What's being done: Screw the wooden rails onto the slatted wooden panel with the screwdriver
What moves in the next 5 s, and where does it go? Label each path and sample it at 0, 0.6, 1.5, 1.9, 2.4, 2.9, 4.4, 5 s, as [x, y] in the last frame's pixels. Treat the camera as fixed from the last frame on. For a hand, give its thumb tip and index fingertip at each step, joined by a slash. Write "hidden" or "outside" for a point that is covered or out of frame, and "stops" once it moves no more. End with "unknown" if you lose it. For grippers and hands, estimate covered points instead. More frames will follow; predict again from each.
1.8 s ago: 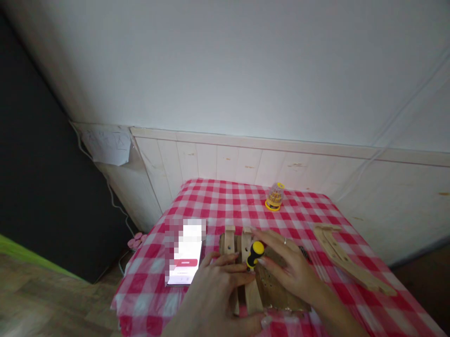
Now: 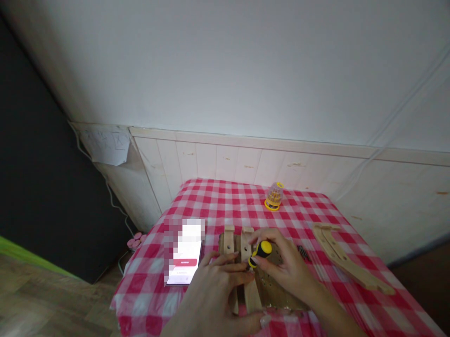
yellow and black screwdriver: [262, 252] [253, 254] [256, 256] [255, 254] [258, 255] [255, 255] [260, 253] [271, 247]
right hand: [251, 253]/[254, 243] [259, 253]/[241, 229] [252, 257]/[243, 241] [258, 251]/[242, 233] [254, 258]/[248, 246] [261, 253]/[240, 236] [249, 249]/[257, 245] [267, 238]/[273, 235]

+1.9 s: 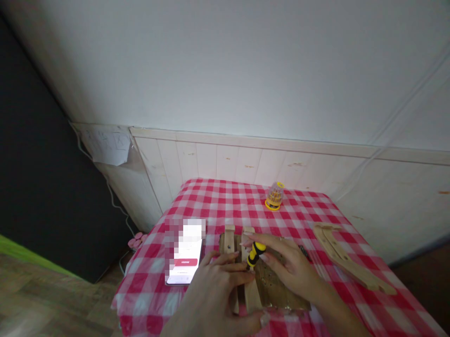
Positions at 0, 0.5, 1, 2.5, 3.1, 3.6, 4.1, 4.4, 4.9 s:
yellow and black screwdriver: [255, 254] [259, 255] [256, 255] [261, 253] [272, 247] [339, 216] [319, 245] [307, 248] [303, 247]
right hand: [258, 251]/[243, 233] [255, 258]/[249, 246] [261, 253]/[240, 235] [250, 249]/[258, 245] [267, 238]/[273, 235] [338, 206]/[338, 203] [307, 239]/[308, 244] [303, 246]/[302, 250] [303, 248]/[301, 248]

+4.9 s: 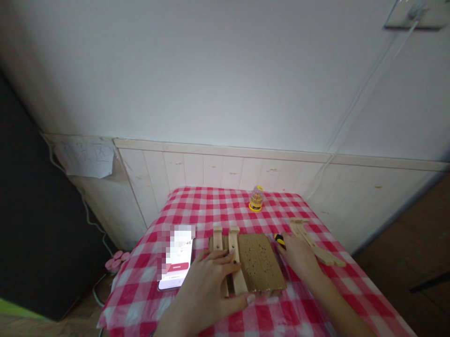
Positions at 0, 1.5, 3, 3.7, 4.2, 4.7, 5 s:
yellow and black screwdriver: [281, 241] [242, 241] [243, 252] [246, 256] [252, 260] stops
small dark screw: hidden [230, 233] [231, 243] hidden hidden hidden hidden
left hand: [250, 301]/[244, 274] [249, 268]/[247, 258] [240, 269]/[246, 254] [243, 262]/[245, 257] [243, 264]/[244, 255] [242, 265]/[245, 260] [241, 262]/[245, 262]
right hand: [281, 242]/[279, 242] [240, 241]/[230, 235] [245, 247]/[234, 248] [245, 246]/[230, 241] [251, 255]/[229, 245] [251, 254]/[229, 246] [249, 255]/[230, 249]

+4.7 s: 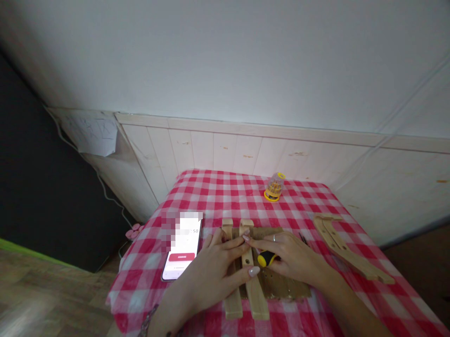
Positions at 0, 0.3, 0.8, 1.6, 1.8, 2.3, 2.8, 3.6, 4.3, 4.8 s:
yellow and black screwdriver: [266, 258] [265, 258] [266, 257] [266, 261] [265, 261] [266, 260] [268, 258] [266, 259] [261, 262] [267, 249]
left hand: [258, 268]/[260, 260] [255, 265]/[259, 262] [256, 265]/[261, 252] [258, 268]/[261, 252] [258, 266]/[261, 254] [257, 266]/[259, 253] [256, 264]/[260, 248] [255, 262]/[260, 244] [253, 258]/[260, 246] [251, 258]/[256, 249]
right hand: [267, 252]/[241, 239] [264, 252]/[242, 244] [264, 251]/[242, 241] [266, 252]/[241, 241] [267, 253]/[241, 240] [267, 252]/[241, 238] [270, 250]/[242, 235] [266, 249]/[242, 238] [262, 252]/[239, 240] [268, 242]/[247, 231]

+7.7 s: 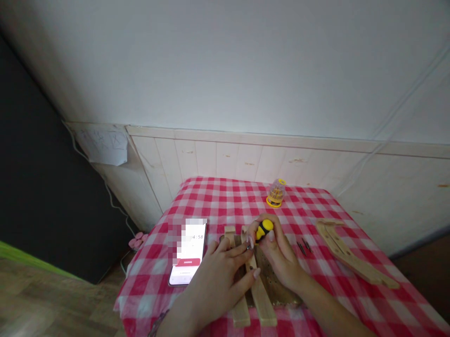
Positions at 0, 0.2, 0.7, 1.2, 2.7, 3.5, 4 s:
yellow and black screwdriver: [264, 229] [263, 231] [263, 228] [252, 230] [258, 228] [256, 233] [259, 230]
right hand: [268, 230]/[257, 227] [268, 233]/[256, 230] [257, 226]/[257, 220] [258, 224]/[242, 224] [264, 224]/[248, 226] [263, 226]/[245, 236] [262, 229]/[250, 231]

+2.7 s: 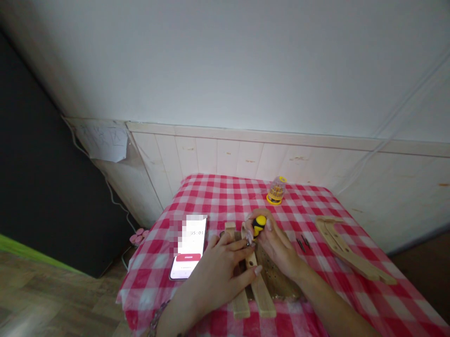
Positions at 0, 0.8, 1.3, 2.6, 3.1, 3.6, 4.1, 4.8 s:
left hand: [259, 267]/[261, 259] [259, 266]/[263, 253] [259, 268]/[262, 250] [261, 267]/[263, 247] [261, 266]/[264, 250] [260, 266]/[264, 249] [260, 266]/[264, 245] [262, 267]/[263, 257]
right hand: [265, 220]/[248, 222] [263, 222]/[246, 231] [263, 225]/[251, 227] [261, 225]/[252, 223] [264, 222]/[246, 219] [261, 226]/[252, 223] [265, 218]/[249, 220] [266, 221]/[249, 224]

